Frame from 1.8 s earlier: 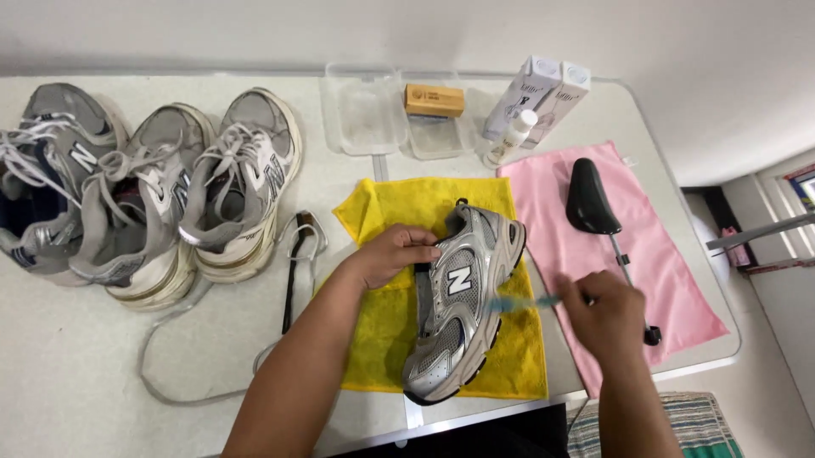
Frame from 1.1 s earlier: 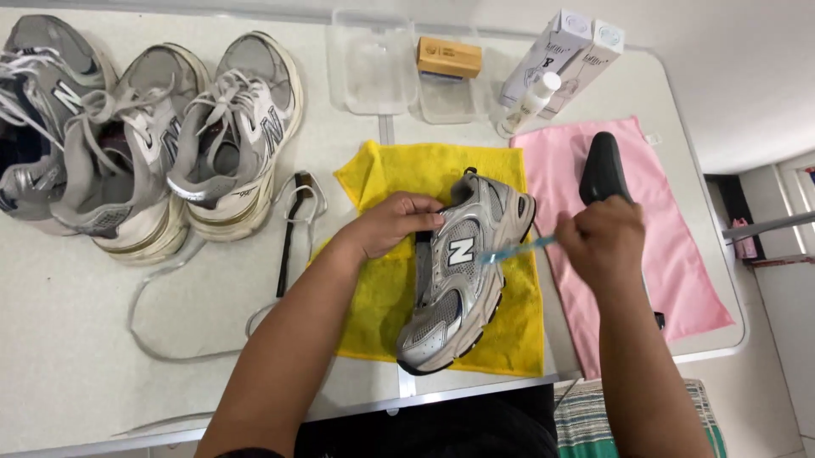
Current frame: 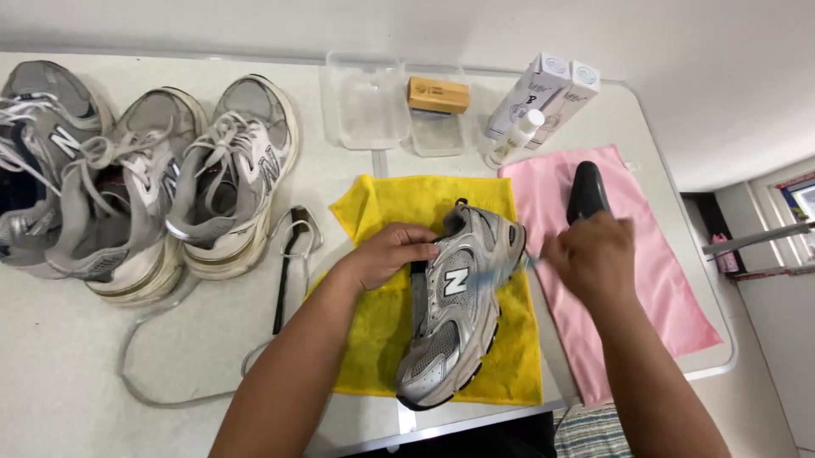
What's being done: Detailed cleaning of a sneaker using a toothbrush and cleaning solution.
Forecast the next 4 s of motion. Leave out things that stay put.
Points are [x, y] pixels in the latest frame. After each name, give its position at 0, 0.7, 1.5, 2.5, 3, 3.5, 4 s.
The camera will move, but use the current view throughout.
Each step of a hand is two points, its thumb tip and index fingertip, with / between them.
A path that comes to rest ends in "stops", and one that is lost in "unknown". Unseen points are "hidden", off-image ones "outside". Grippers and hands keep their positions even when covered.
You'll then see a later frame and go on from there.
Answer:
blue toothbrush: [520, 267] [537, 252] [513, 237] [506, 237] [519, 245] [519, 250] [548, 212]
left hand: [439, 247]/[446, 240] [441, 244]/[448, 239] [437, 243]/[445, 238] [430, 234]/[442, 231] stops
right hand: [544, 247]/[556, 264] [552, 228]/[569, 256] [531, 225]/[549, 245] [523, 223]/[542, 247] [548, 228]/[557, 250] [538, 225]/[556, 248] [564, 194]/[566, 208]

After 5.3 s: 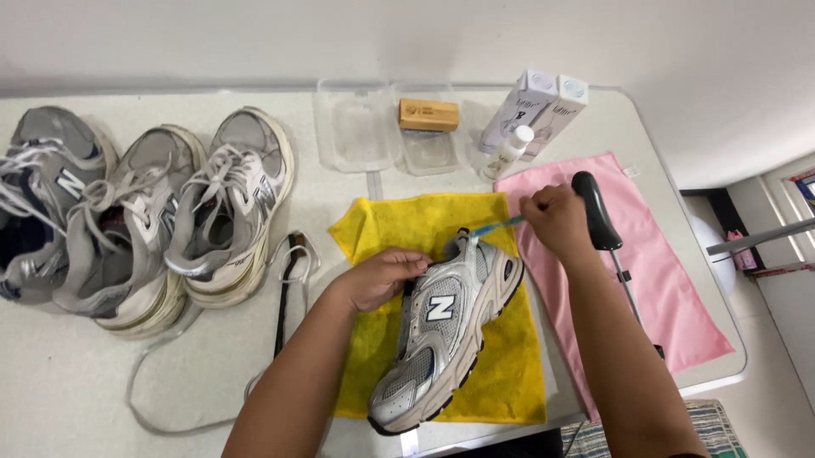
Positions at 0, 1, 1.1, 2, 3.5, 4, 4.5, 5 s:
blue toothbrush: [512, 221] [501, 239] [502, 233] [473, 298] [528, 205] [392, 121] [381, 145] [405, 136]
left hand: [425, 265]/[438, 269] [423, 265]/[438, 265] [424, 266]/[439, 264] [426, 266]/[440, 264] [423, 270]/[437, 263] [422, 285]/[444, 268] [430, 285]/[453, 266] [425, 277]/[447, 262]
right hand: [516, 215]/[523, 223] [504, 225]/[516, 232] [515, 218]/[529, 230] [493, 256]/[512, 276] [554, 195]/[562, 227] [425, 131]/[419, 124] [406, 142]/[397, 140] [443, 137]/[425, 134]

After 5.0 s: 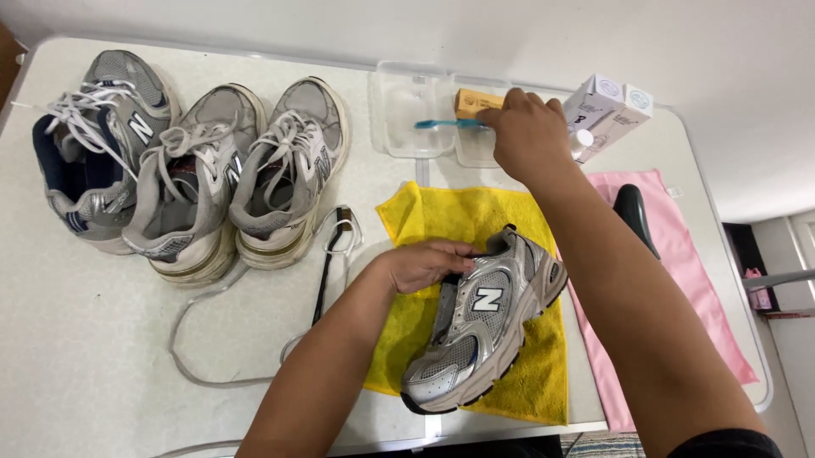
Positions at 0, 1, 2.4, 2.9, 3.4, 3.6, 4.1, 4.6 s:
silver unlaced New Balance sneaker: [484, 319] [490, 325] [486, 325] [486, 323] [487, 323] [488, 325] [491, 326] [502, 330]
blue toothbrush: [465, 123] [537, 314] [515, 302] [546, 283] [550, 289] [543, 298] [512, 338] [581, 342]
left hand: [468, 265]/[489, 254] [469, 268]/[481, 271] [469, 266]/[478, 276] [462, 264]/[473, 269] [466, 265]/[477, 270] [470, 265]/[481, 269] [477, 270]/[488, 274] [522, 287]/[507, 297]
right hand: [504, 129]/[485, 124] [570, 285]/[582, 304] [548, 260]/[565, 279] [579, 260]/[595, 280] [575, 273]/[592, 295] [565, 285]/[582, 304] [538, 300]/[561, 320] [618, 314]/[623, 335]

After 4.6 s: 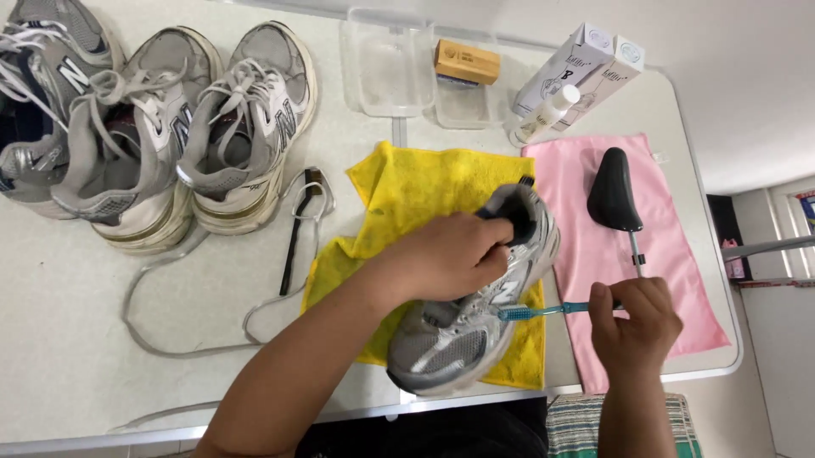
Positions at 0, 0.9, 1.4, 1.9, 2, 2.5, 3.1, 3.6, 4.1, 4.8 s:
silver unlaced New Balance sneaker: [481, 295] [469, 254] [465, 251] [462, 245] [464, 255] [452, 254] [464, 264] [467, 265] [465, 266] [479, 287]
blue toothbrush: [563, 308] [490, 311] [507, 297] [535, 262] [513, 293] [524, 235] [425, 38] [432, 61] [473, 76] [552, 251]
left hand: [503, 250]/[487, 260] [490, 216]/[484, 222] [481, 209]/[473, 223] [454, 185]/[459, 205] [451, 183]/[462, 199] [444, 197]/[456, 195] [454, 209]/[464, 210] [450, 209]/[464, 213] [454, 206]/[466, 208] [494, 223]/[508, 229]
right hand: [601, 279]/[605, 300] [508, 298]/[523, 294] [522, 288]/[535, 288] [538, 261]/[548, 265] [531, 277]/[542, 278] [538, 231]/[556, 232] [457, 54]/[449, 48] [476, 65]/[473, 80] [506, 80]/[510, 85] [584, 243]/[589, 269]

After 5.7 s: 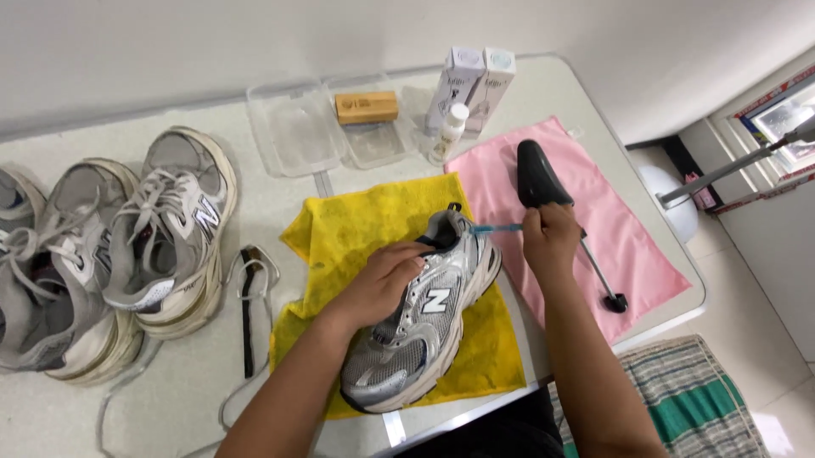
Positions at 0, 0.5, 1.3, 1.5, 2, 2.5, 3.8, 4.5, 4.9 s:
blue toothbrush: [509, 228] [500, 224] [498, 261] [513, 238] [512, 237] [483, 275] [338, 125] [370, 142] [477, 302]
left hand: [416, 256]/[437, 253] [413, 253]/[436, 248] [407, 253]/[431, 251] [409, 252]/[433, 247] [414, 255]/[436, 250] [410, 264]/[429, 256] [397, 253]/[426, 250] [403, 254]/[430, 248] [410, 257]/[434, 278]
right hand: [531, 219]/[532, 236] [519, 211]/[523, 233] [529, 223]/[536, 241] [535, 223]/[540, 246] [531, 225]/[534, 248] [514, 250]/[522, 277] [380, 136]/[368, 131] [403, 146]/[398, 138] [512, 250]/[519, 272]

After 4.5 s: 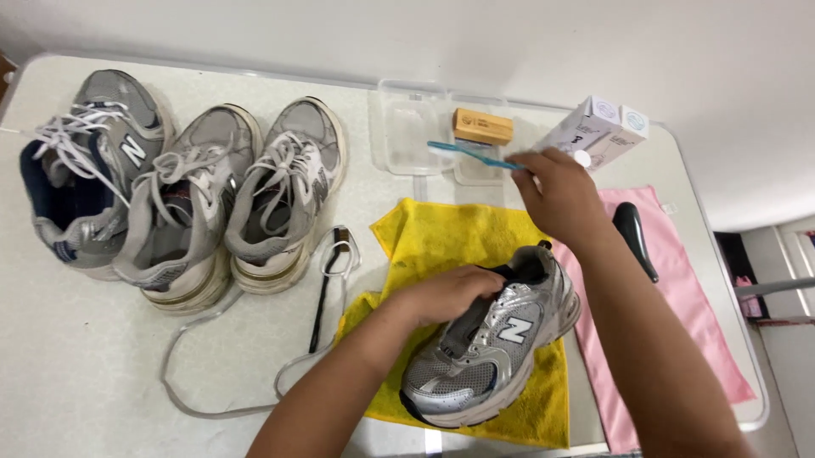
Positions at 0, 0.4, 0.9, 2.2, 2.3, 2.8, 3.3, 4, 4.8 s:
blue toothbrush: [484, 158] [543, 343] [567, 297] [569, 278] [551, 296] [520, 311] [533, 330] [539, 323] [549, 366]
left hand: [494, 276]/[513, 277] [500, 281]/[513, 308] [501, 285]/[512, 314] [529, 293]/[526, 302] [533, 289]/[529, 295] [520, 278]/[517, 286] [508, 293]/[510, 280] [511, 293]/[512, 277] [512, 300]/[513, 277]
right hand: [517, 171]/[512, 162] [596, 304]/[597, 327] [596, 279]/[608, 304] [607, 265]/[608, 286] [600, 264]/[601, 286] [572, 270]/[575, 290] [576, 295]/[588, 322] [577, 302]/[586, 330] [591, 338]/[596, 363]

